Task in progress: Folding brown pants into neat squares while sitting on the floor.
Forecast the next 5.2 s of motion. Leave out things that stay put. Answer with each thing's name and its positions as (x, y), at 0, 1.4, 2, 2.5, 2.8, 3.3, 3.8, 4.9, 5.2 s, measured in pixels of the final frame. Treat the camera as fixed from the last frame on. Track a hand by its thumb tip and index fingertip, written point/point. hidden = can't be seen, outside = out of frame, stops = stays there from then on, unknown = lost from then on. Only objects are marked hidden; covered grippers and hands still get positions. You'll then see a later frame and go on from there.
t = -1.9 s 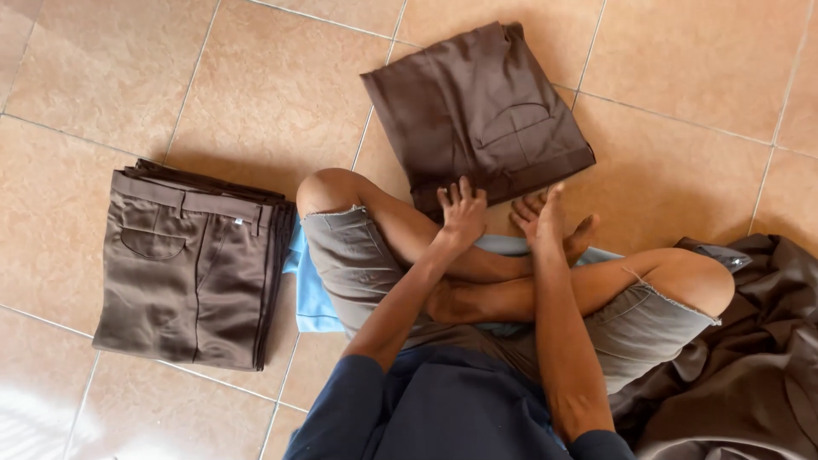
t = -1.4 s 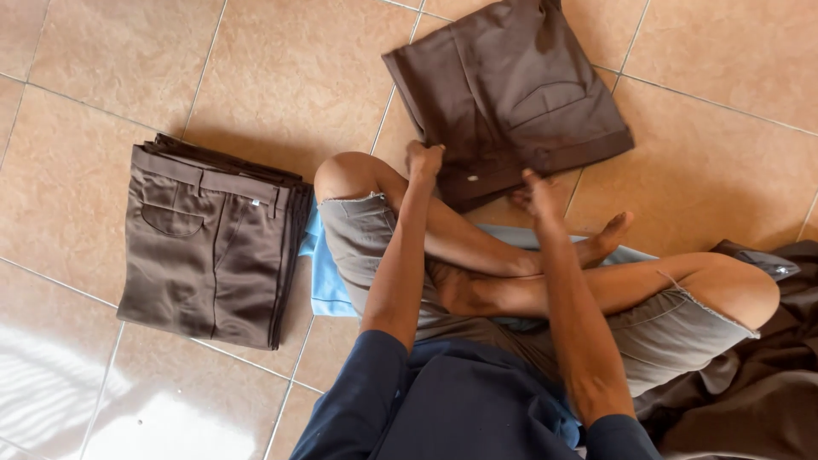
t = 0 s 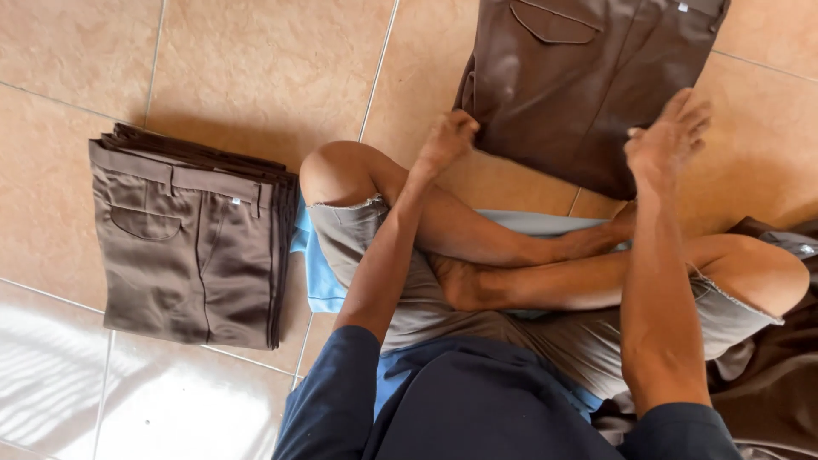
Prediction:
brown pants: (591, 83) (576, 95) (575, 94) (573, 97) (572, 98) (575, 99) (577, 101) (567, 95) (569, 85)
left hand: (475, 131)/(476, 132) (455, 113)/(459, 94) (468, 120)/(472, 103) (464, 113)/(455, 107) (452, 113)/(440, 109) (463, 106)/(455, 96) (476, 108)/(466, 75) (463, 110)/(452, 123) (453, 112)/(449, 120)
right hand: (634, 135)/(679, 101) (594, 168)/(618, 144) (594, 166)/(618, 140) (595, 167)/(618, 141) (595, 168)/(618, 143) (596, 169)/(619, 142) (596, 170)/(619, 144) (617, 170)/(642, 146) (645, 163)/(651, 161)

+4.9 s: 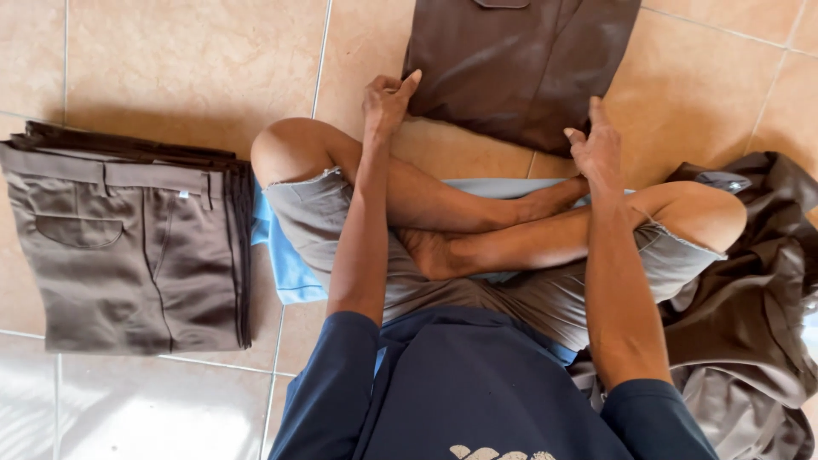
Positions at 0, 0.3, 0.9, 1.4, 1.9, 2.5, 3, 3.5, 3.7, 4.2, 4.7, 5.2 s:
brown pants: (518, 61) (517, 53) (523, 41) (490, 42) (494, 17) (459, 13) (480, 47) (486, 45) (482, 50) (478, 63) (486, 48) (471, 47)
left hand: (416, 84)/(406, 98) (406, 87)/(402, 96) (405, 91)/(399, 94) (371, 64)/(351, 68) (432, 107)/(402, 76) (425, 109)/(369, 58) (420, 79)/(385, 34) (404, 17)/outside (402, 63)/(372, 48) (395, 67)/(371, 63) (395, 55)/(371, 39) (378, 54)/(361, 38)
right hand: (572, 134)/(593, 108) (596, 127)/(601, 124) (579, 134)/(592, 134) (519, 149)/(525, 164) (561, 81)/(599, 48) (563, 59)/(575, 53) (548, 114)/(568, 111) (558, 87)/(564, 98) (549, 83)/(567, 90) (542, 98)/(565, 97) (550, 84)/(569, 80) (552, 63)/(560, 45)

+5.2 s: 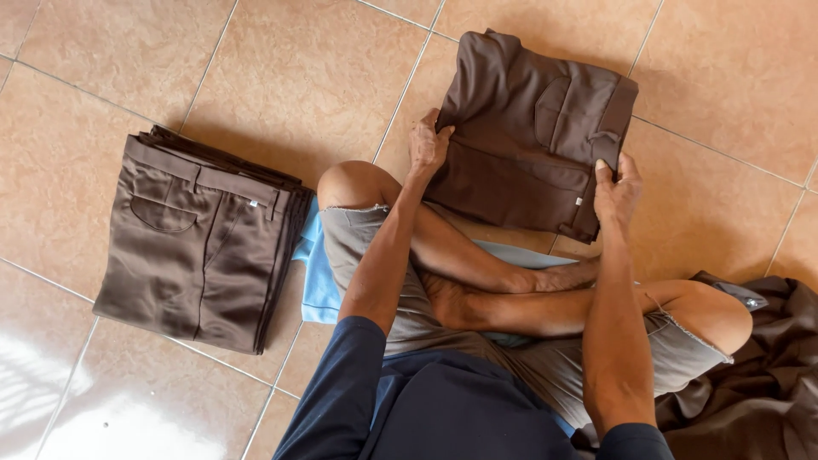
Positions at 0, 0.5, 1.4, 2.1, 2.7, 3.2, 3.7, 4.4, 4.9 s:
brown pants: (530, 138) (461, 86) (101, 277) (130, 262) (234, 264) stops
left hand: (452, 128)/(441, 114) (346, 92)/(340, 85) (84, 367)/(81, 364) (135, 331)/(116, 356) (325, 169)/(285, 145) (701, 241)/(709, 191) outside outside outside
right hand: (602, 164)/(611, 151) (555, 75)/(554, 54) (121, 190)/(93, 165) (182, 201)/(165, 177) (448, 138)/(464, 108) (795, 331)/outside outside outside outside

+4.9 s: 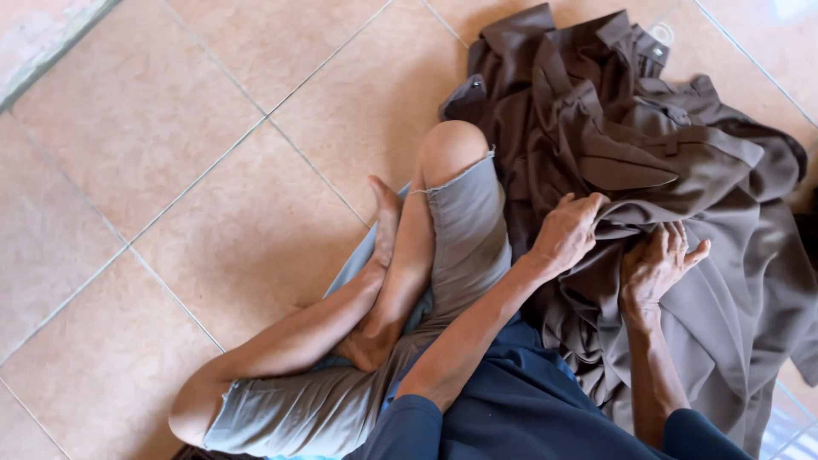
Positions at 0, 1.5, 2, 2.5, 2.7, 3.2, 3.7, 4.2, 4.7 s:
brown pants: (658, 198) (317, 218) (318, 210) (166, 261) (127, 275) (242, 227) (242, 253) (243, 250) (244, 278)
left hand: (593, 226)/(605, 205) (221, 279)/(190, 273) (290, 263)/(255, 270) (139, 292)/(74, 279) (154, 291)/(105, 273) (356, 281)/(323, 265) (182, 322)/(155, 330) (263, 289)/(245, 288) (267, 313)/(246, 313)
right hand: (649, 241)/(645, 234) (230, 255)/(197, 247) (368, 236)/(362, 186) (216, 257)/(227, 257) (211, 347)/(206, 309) (256, 235)/(239, 186) (304, 296)/(322, 280) (305, 234)/(314, 219) (353, 274)/(364, 247)

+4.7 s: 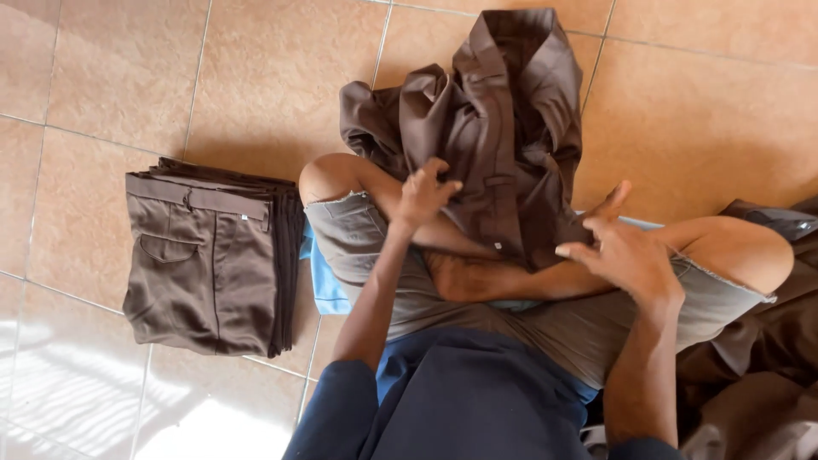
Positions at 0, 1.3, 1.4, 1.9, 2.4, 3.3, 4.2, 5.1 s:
brown pants: (483, 141) (522, 131) (522, 128) (515, 126) (511, 126) (499, 160) (507, 165) (496, 148)
left hand: (456, 180)/(443, 160) (507, 46)/(474, 31) (524, 111)/(473, 67) (503, 184)/(485, 131) (494, 175)/(490, 137) (528, 286)/(529, 240) (526, 286)/(532, 243) (429, 160)/(436, 163)
right hand: (569, 247)/(597, 239) (638, 248)/(678, 234) (639, 226)/(673, 206) (587, 150)/(596, 163) (603, 135)/(622, 123) (550, 273)/(545, 274) (558, 280)/(569, 258) (605, 195)/(611, 174)

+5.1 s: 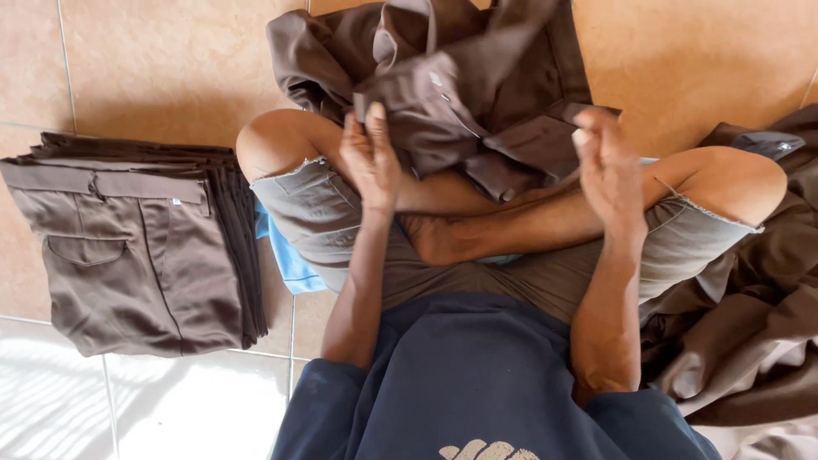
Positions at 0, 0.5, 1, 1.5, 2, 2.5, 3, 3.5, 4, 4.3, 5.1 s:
brown pants: (454, 96) (451, 83) (451, 112) (454, 118) (423, 85) outside outside (498, 22) (503, 35) (528, 39) (532, 39)
left hand: (377, 115)/(386, 118) (300, 95)/(317, 101) (553, 119)/(566, 92) (555, 158)/(555, 117) (565, 21)/(531, 16) outside (306, 41)/(295, 49) (289, 52)/(280, 48) (281, 45)/(272, 45) (285, 41)/(274, 37) (269, 47)/(234, 60)
right hand: (572, 141)/(577, 117) (558, 139)/(570, 111) (574, 156)/(578, 123) (566, 124)/(583, 100) (446, 170)/(440, 142) (461, 98)/(470, 84) (597, 114)/(634, 90) (638, 98)/(653, 96) (602, 99)/(602, 91) (609, 91)/(604, 85) (622, 91)/(620, 89)

